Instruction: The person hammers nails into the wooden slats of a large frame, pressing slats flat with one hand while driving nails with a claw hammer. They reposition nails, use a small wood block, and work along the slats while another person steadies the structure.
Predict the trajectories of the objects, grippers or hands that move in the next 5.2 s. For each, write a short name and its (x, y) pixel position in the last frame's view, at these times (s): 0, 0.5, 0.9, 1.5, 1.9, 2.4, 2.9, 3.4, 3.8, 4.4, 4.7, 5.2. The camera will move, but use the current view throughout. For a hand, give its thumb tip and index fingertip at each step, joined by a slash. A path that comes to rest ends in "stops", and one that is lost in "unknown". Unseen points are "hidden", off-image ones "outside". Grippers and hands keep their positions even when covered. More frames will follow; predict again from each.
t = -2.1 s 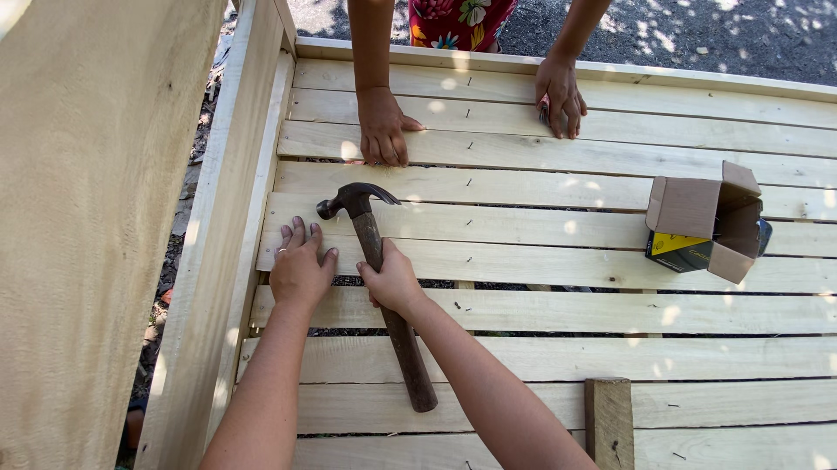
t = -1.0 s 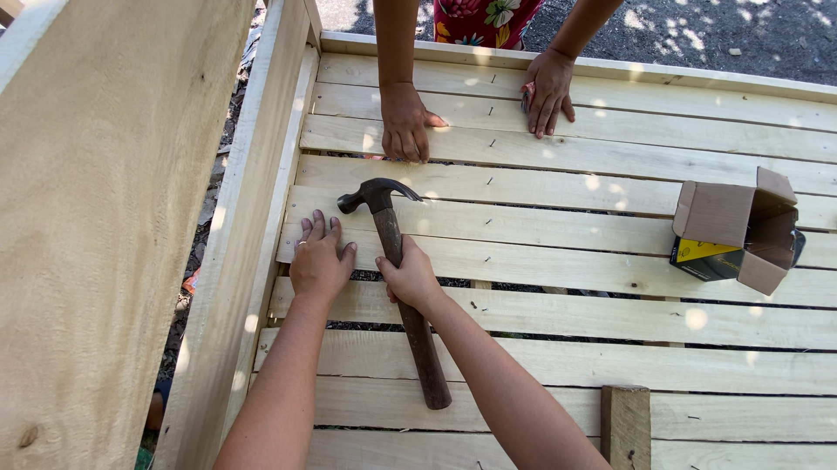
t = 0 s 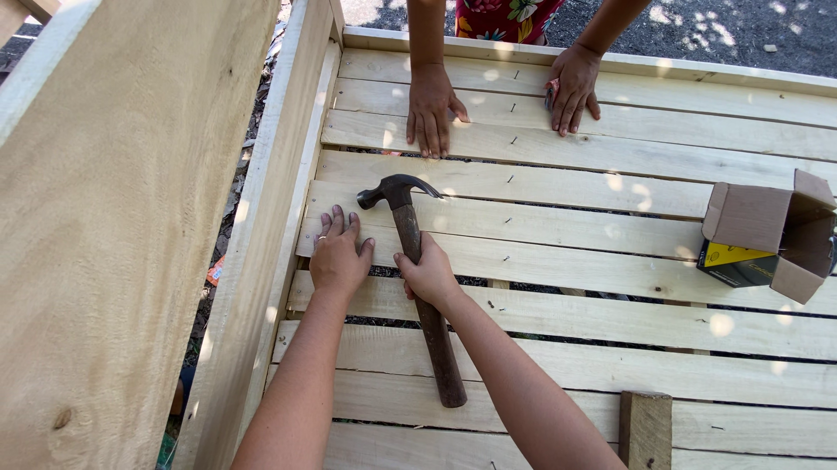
claw hammer with wooden handle: (422, 282) (421, 264) (375, 142) (368, 161) (370, 153) (371, 150) (374, 146) (374, 158) (378, 134) (389, 240) (394, 267) (410, 281)
left hand: (372, 239)/(355, 210) (371, 239)/(347, 209) (367, 231)/(345, 200) (363, 228)/(341, 198) (364, 225)/(340, 194) (363, 224)/(340, 192) (365, 223)/(343, 192) (367, 221)/(342, 188) (365, 213)/(347, 188) (331, 220)/(328, 191) (332, 237)/(316, 204) (361, 201)/(347, 164)
right hand: (395, 255)/(406, 247) (391, 236)/(404, 239) (360, 125)/(376, 128) (342, 132)/(363, 133) (344, 126)/(365, 126) (344, 125)/(364, 124) (346, 120)/(366, 119) (346, 132)/(367, 129) (357, 111)/(379, 112) (365, 201)/(387, 203) (372, 240)/(390, 241) (391, 258)/(404, 253)

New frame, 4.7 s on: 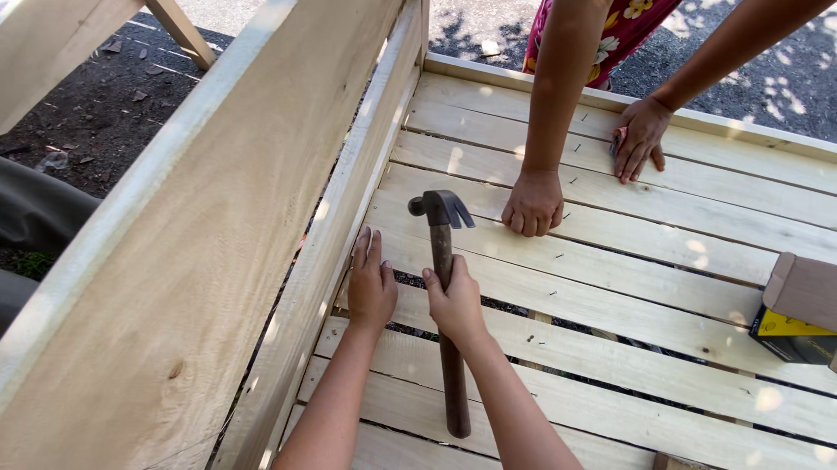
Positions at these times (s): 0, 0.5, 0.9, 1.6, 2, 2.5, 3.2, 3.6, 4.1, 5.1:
claw hammer with wooden handle: (447, 303) (462, 319) (475, 323) (470, 320) (484, 317) (470, 350) (411, 391) stops
left hand: (386, 262)/(376, 228) (417, 232)/(410, 195) (441, 242)/(432, 207) (431, 252)/(427, 235) (429, 240)/(427, 231) (390, 228)/(399, 214) (418, 285)/(412, 228) (424, 234)/(417, 224) (421, 229)/(416, 224) (420, 235)/(411, 229)
right hand: (425, 271)/(441, 275) (442, 293)/(454, 289) (455, 294)/(467, 290) (449, 294)/(460, 290) (454, 287)/(468, 281) (439, 348)/(443, 327) (428, 292)/(442, 256) (416, 280)/(451, 238) (416, 280)/(453, 242) (439, 241)/(449, 219)

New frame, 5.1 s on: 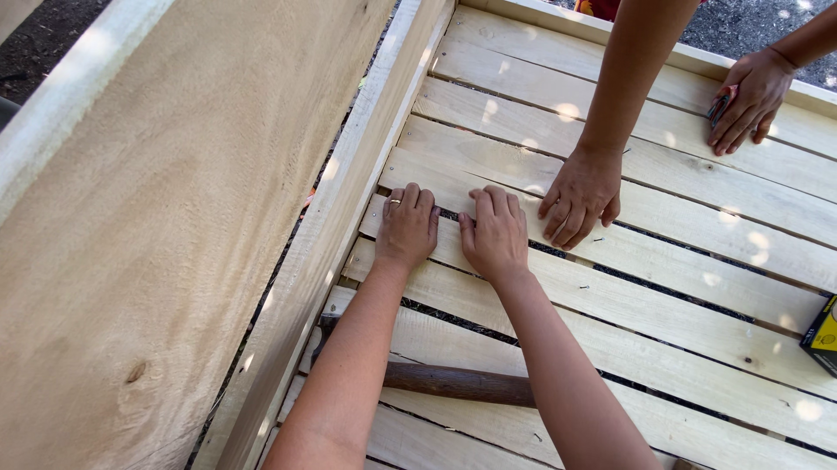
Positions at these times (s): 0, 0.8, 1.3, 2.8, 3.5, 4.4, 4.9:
pale wooden slat: (667, 262) (662, 267) (664, 265) (679, 277) stops
left hand: (439, 207)/(429, 200) (439, 209)/(437, 168) (436, 214)/(435, 194) (429, 224)/(437, 191) stops
right hand: (460, 216)/(474, 192) (454, 200)/(468, 179) (456, 190)/(471, 179) (595, 225)/(644, 216) (501, 207)/(535, 179) (456, 227)/(488, 186) (454, 229)/(488, 190)

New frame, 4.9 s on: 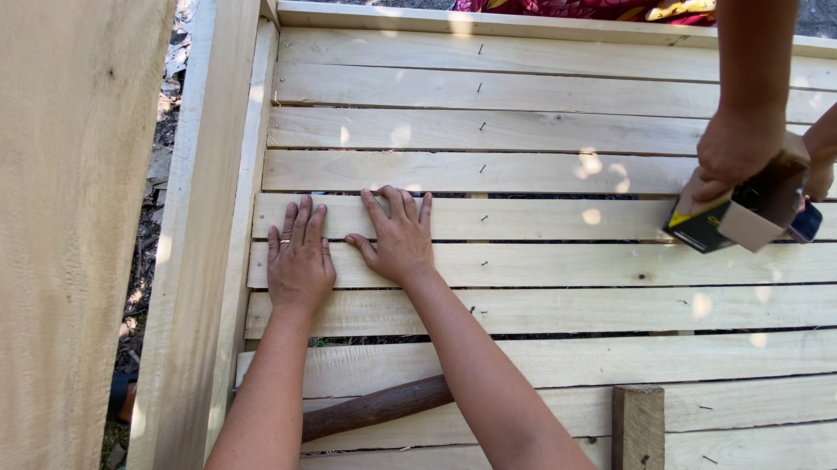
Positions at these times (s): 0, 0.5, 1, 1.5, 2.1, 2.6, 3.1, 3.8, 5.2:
small wood block: (638, 430) (638, 430) (638, 430) (638, 430) (638, 430) (638, 430) (638, 430) (638, 430) (375, 125)
left hand: (326, 238)/(322, 201) (325, 238)/(321, 201) (329, 232)/(323, 194) (329, 229)/(322, 191) (325, 228)/(322, 192) (326, 228)/(321, 192) (327, 227)/(321, 191) (451, 258)/(459, 234) (350, 137)/(280, 82)
right hand: (348, 238)/(368, 190) (348, 239)/(380, 191) (350, 233)/(383, 186) (350, 231)/(381, 185) (349, 230)/(380, 185) (361, 229)/(368, 196) (359, 227)/(370, 183) (469, 254)/(469, 234) (364, 156)/(358, 103)

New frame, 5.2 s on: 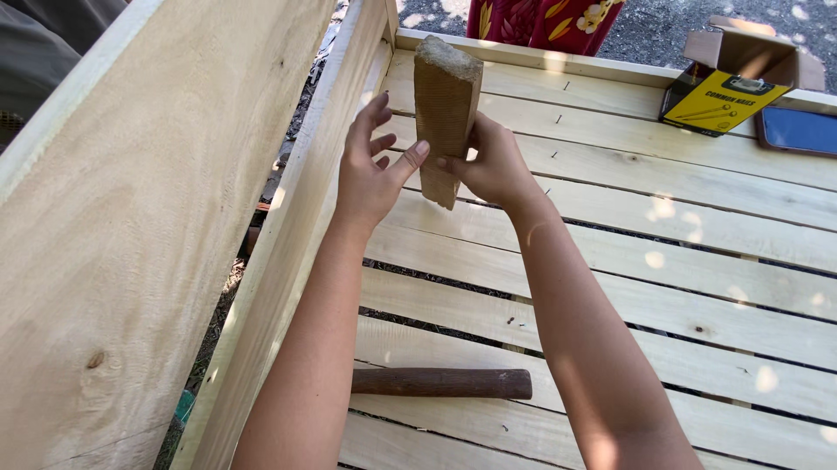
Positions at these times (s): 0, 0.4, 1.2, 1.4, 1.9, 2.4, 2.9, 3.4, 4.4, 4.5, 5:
claw hammer with wooden handle: (386, 381) (386, 381) (410, 369) (548, 330) (519, 212) (493, 218) (488, 211) (488, 234) (463, 284) (453, 289) (431, 312)
small wood block: (445, 120) (408, 131) (387, 172) (382, 160) (334, 123) (366, 130) (351, 134) (343, 145) (353, 185) (356, 187) (350, 197)
left hand: (428, 144)/(383, 93) (443, 149)/(398, 105) (442, 175)/(397, 156) (442, 173)/(395, 150) (383, 138)/(338, 107) (414, 150)/(373, 120) (400, 154)/(359, 129) (402, 167)/(357, 151) (391, 192)/(351, 177) (390, 196)/(350, 180) (389, 206)/(348, 188)
right hand: (437, 164)/(442, 119) (422, 169)/(417, 133) (437, 375)/(437, 357) (527, 351)/(538, 330) (507, 245)/(504, 232) (468, 221)/(486, 212) (457, 209)/(479, 205) (464, 247)/(478, 240) (448, 296)/(462, 280) (444, 304)/(453, 277) (429, 326)/(444, 292)

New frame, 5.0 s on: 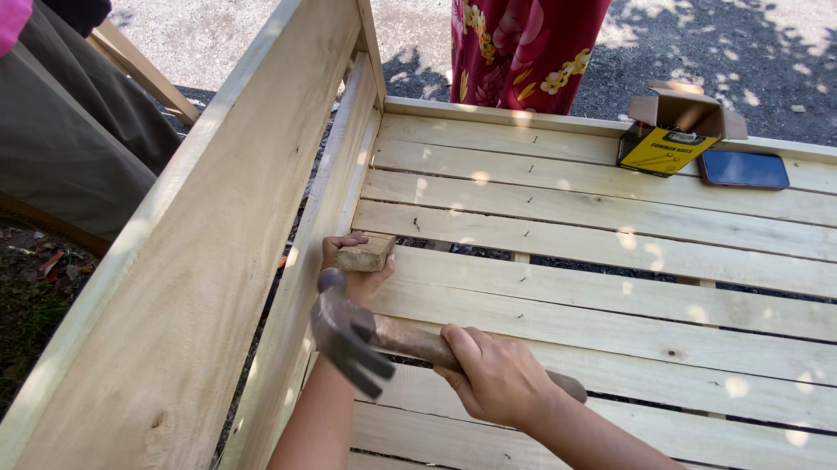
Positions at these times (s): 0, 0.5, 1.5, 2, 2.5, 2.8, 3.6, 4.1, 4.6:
claw hammer with wooden handle: (438, 350) (456, 331) (514, 347) (500, 350) (507, 391) (506, 406) (506, 396) stops
small wood block: (366, 256) (370, 255) (380, 360) (401, 433) (399, 440) stops
left hand: (394, 256)/(357, 242) (394, 258)/(358, 247) (390, 274)/(360, 272) (433, 399)/(395, 382) (414, 295)/(406, 268) (425, 301)/(418, 281) (427, 296)/(421, 270) (430, 294)/(418, 276) (422, 297)/(420, 275)
right hand: (440, 364)/(450, 333) (456, 349)/(467, 332) (489, 342)/(502, 343) (485, 362)/(490, 352) (508, 406)/(499, 375) (500, 422)/(491, 388) (549, 294)/(559, 266) (539, 296)/(544, 275) (497, 411)/(492, 380)

